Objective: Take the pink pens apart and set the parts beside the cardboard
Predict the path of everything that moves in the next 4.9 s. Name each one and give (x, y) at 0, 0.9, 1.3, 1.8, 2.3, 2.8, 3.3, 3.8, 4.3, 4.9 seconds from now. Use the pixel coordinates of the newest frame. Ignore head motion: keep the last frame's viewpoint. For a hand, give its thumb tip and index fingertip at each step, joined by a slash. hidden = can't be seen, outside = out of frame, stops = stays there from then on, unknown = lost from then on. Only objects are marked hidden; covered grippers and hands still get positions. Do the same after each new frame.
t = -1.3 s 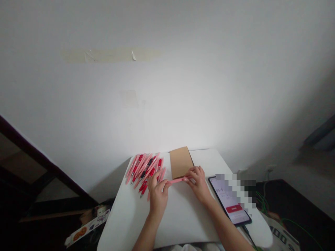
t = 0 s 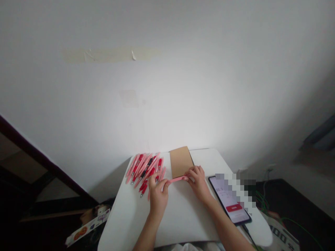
pink pen: (178, 179) (182, 177) (192, 178) (193, 179) (193, 178) (194, 178) (194, 178) (194, 178) (193, 178) (201, 175)
left hand: (168, 180)/(169, 181) (174, 182)/(172, 181) (172, 181)/(171, 180) (171, 182)/(171, 182) (170, 182)/(171, 182) (170, 182)/(171, 183) (170, 182)/(171, 183) (170, 182)/(171, 183) (172, 183)/(173, 178) (177, 182)/(180, 173)
right hand: (184, 177)/(184, 177) (192, 171)/(191, 171) (203, 164)/(196, 171) (204, 167)/(201, 176) (203, 167)/(203, 175) (203, 167)/(204, 174) (203, 166)/(203, 173) (203, 167)/(202, 173) (203, 166)/(201, 172) (203, 164)/(200, 163)

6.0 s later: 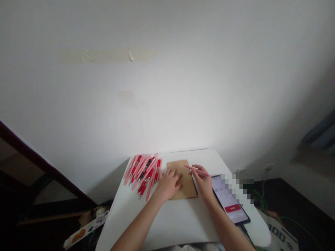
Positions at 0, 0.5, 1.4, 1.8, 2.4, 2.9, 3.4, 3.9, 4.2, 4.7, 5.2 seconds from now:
pink pen: (197, 170) (198, 167) (192, 161) (191, 161) (191, 161) (192, 161) (191, 161) (190, 161) (191, 160) (193, 160) (196, 160)
brown cardboard notebook: (181, 180) (180, 188) stops
left hand: (181, 184)/(183, 175) (179, 186)/(179, 176) (176, 181)/(180, 174) stops
right hand: (192, 169)/(191, 168) (193, 165)/(191, 165) (186, 161)/(185, 165) (185, 162)/(184, 166) (186, 161)/(184, 166) (187, 160)/(187, 165) (185, 161)/(184, 165) (185, 161)/(184, 166) (186, 161)/(185, 165) (187, 160)/(187, 164) (192, 159)/(190, 159)

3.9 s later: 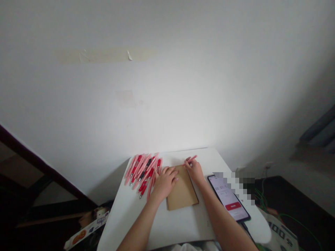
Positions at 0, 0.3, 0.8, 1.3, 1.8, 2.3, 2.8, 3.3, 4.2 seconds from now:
pink pen: (191, 160) (191, 159) (193, 159) (196, 159) (197, 162) (198, 162) (196, 160) (197, 157) (201, 160)
right hand: (185, 160)/(184, 165) (186, 160)/(185, 164) (188, 159)/(187, 163) (192, 158)/(190, 159) (210, 155)/(201, 163) (211, 156)/(201, 165) (199, 155)/(195, 154) (196, 156)/(195, 151) (202, 161)/(203, 157)

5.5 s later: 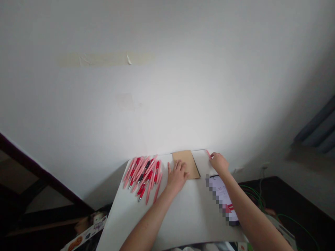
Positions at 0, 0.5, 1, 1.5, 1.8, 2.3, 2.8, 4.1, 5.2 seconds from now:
pink pen: (158, 190) (158, 190) (158, 190) (158, 190) (164, 180) (167, 183) (172, 183) (176, 176) (176, 178)
left hand: (188, 173)/(187, 164) (189, 174)/(187, 164) (176, 176)/(175, 169) (160, 183)/(160, 180) (160, 184)/(159, 181) (165, 184)/(165, 185) (170, 185)/(170, 185) (167, 181)/(167, 182) (166, 182)/(168, 176)
right hand: (213, 158)/(211, 157) (210, 158)/(211, 155) (187, 167)/(185, 166) (185, 172)/(184, 171) (186, 171)/(186, 169) (185, 173)/(181, 172) (179, 180)/(176, 178) (184, 173)/(183, 173) (184, 175)/(184, 176)

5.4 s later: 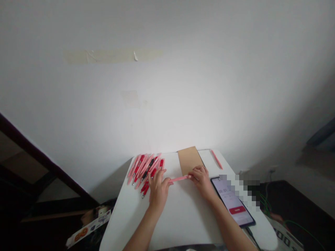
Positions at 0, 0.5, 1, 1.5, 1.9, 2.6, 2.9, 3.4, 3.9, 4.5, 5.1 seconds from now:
left hand: (169, 181)/(171, 182) (170, 184)/(172, 187) (172, 182)/(176, 178) (169, 181)/(175, 178) (168, 181)/(174, 177) (166, 180)/(171, 179) (164, 182)/(170, 181) (168, 180)/(170, 179) (169, 181)/(170, 178) (170, 181)/(170, 176) (168, 180)/(170, 179)

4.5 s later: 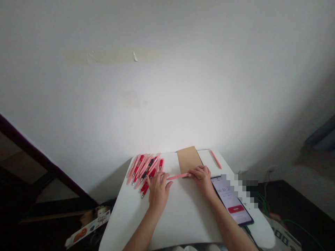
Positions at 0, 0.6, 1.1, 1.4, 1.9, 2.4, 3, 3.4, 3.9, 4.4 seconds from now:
pink pen: (178, 176) (178, 177) (179, 177) (178, 177) (179, 176) (179, 176) (187, 173) (190, 170) stops
left hand: (169, 181)/(169, 176) (167, 180)/(170, 179) (166, 180)/(169, 179) (168, 180)/(169, 175) (165, 180)/(168, 179) (167, 180)/(169, 178) (162, 180)/(166, 178) (162, 179)/(164, 177) (164, 182)/(165, 181) (165, 183)/(165, 181)
right hand: (188, 173)/(187, 173) (188, 173)/(187, 174) (188, 173)/(187, 174) (189, 173)/(187, 174) (188, 173)/(187, 174) (189, 173)/(187, 173) (191, 171)/(189, 171) (194, 169)/(193, 169) stops

